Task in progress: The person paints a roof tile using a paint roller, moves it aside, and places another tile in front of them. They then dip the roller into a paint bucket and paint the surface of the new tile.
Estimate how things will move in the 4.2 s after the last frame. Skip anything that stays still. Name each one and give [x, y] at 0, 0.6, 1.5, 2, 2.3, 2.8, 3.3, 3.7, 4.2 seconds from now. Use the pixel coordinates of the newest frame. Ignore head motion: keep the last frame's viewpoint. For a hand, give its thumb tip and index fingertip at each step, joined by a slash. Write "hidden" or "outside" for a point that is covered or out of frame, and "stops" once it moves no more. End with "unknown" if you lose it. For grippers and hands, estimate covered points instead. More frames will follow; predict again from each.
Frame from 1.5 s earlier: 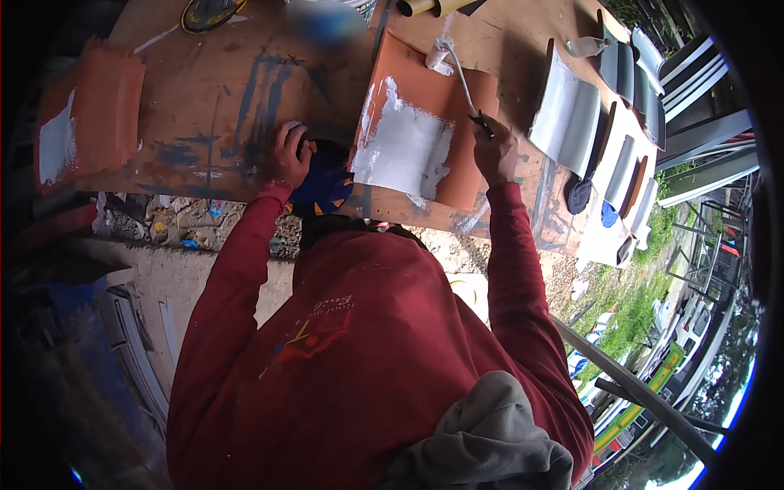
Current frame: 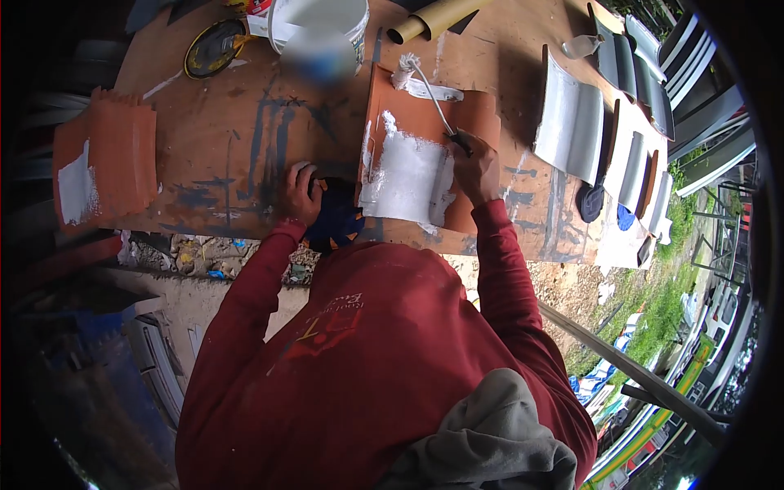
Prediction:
small paint roller with black handle: [404, 71] [447, 114] [441, 110] [457, 111] [462, 111] [446, 107] [407, 95] [401, 93] [404, 61]
right hand: [456, 145]/[456, 131] [528, 128]/[523, 118] [521, 114]/[514, 106] [538, 120]/[530, 114] [542, 117]/[536, 112] [528, 117]/[523, 112] [491, 102]/[484, 95] [488, 103]/[481, 98] [444, 131]/[435, 143]

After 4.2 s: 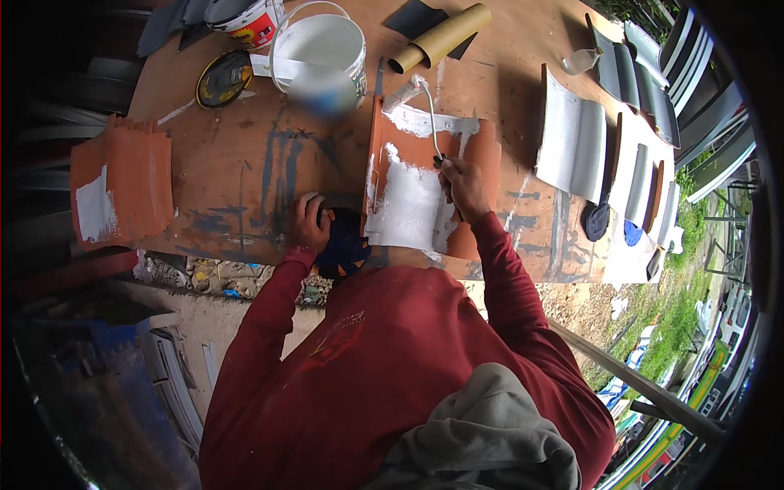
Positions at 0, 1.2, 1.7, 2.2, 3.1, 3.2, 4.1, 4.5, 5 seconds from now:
small paint roller with black handle: [402, 94] [416, 103] [382, 129] [370, 189] [404, 198] [401, 183] [447, 174] [439, 175] [442, 157]
right hand: [443, 163]/[435, 174] [440, 169]/[437, 181] [424, 203]/[427, 203] [424, 256]/[428, 258] [478, 219]/[475, 214] [479, 207]/[475, 203] [510, 186]/[510, 185] [505, 191]/[507, 192] [510, 179]/[508, 178]

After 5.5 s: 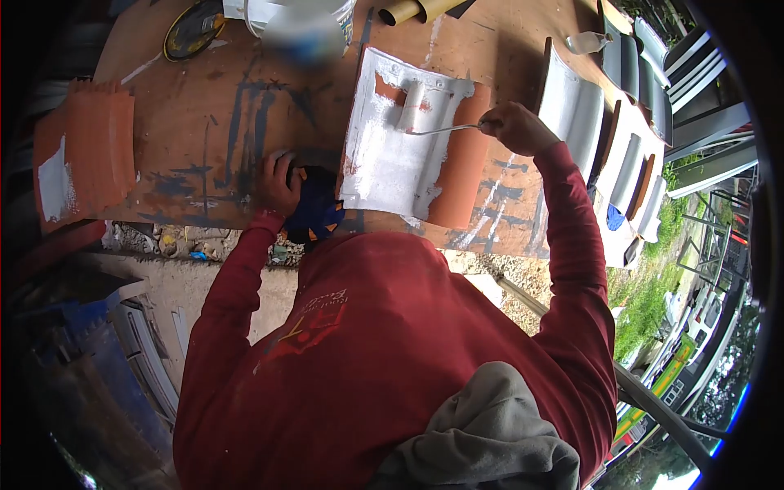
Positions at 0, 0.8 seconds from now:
small paint roller with black handle: [412, 107] [432, 106]
right hand: [490, 128]/[489, 126] [503, 135]/[502, 136]

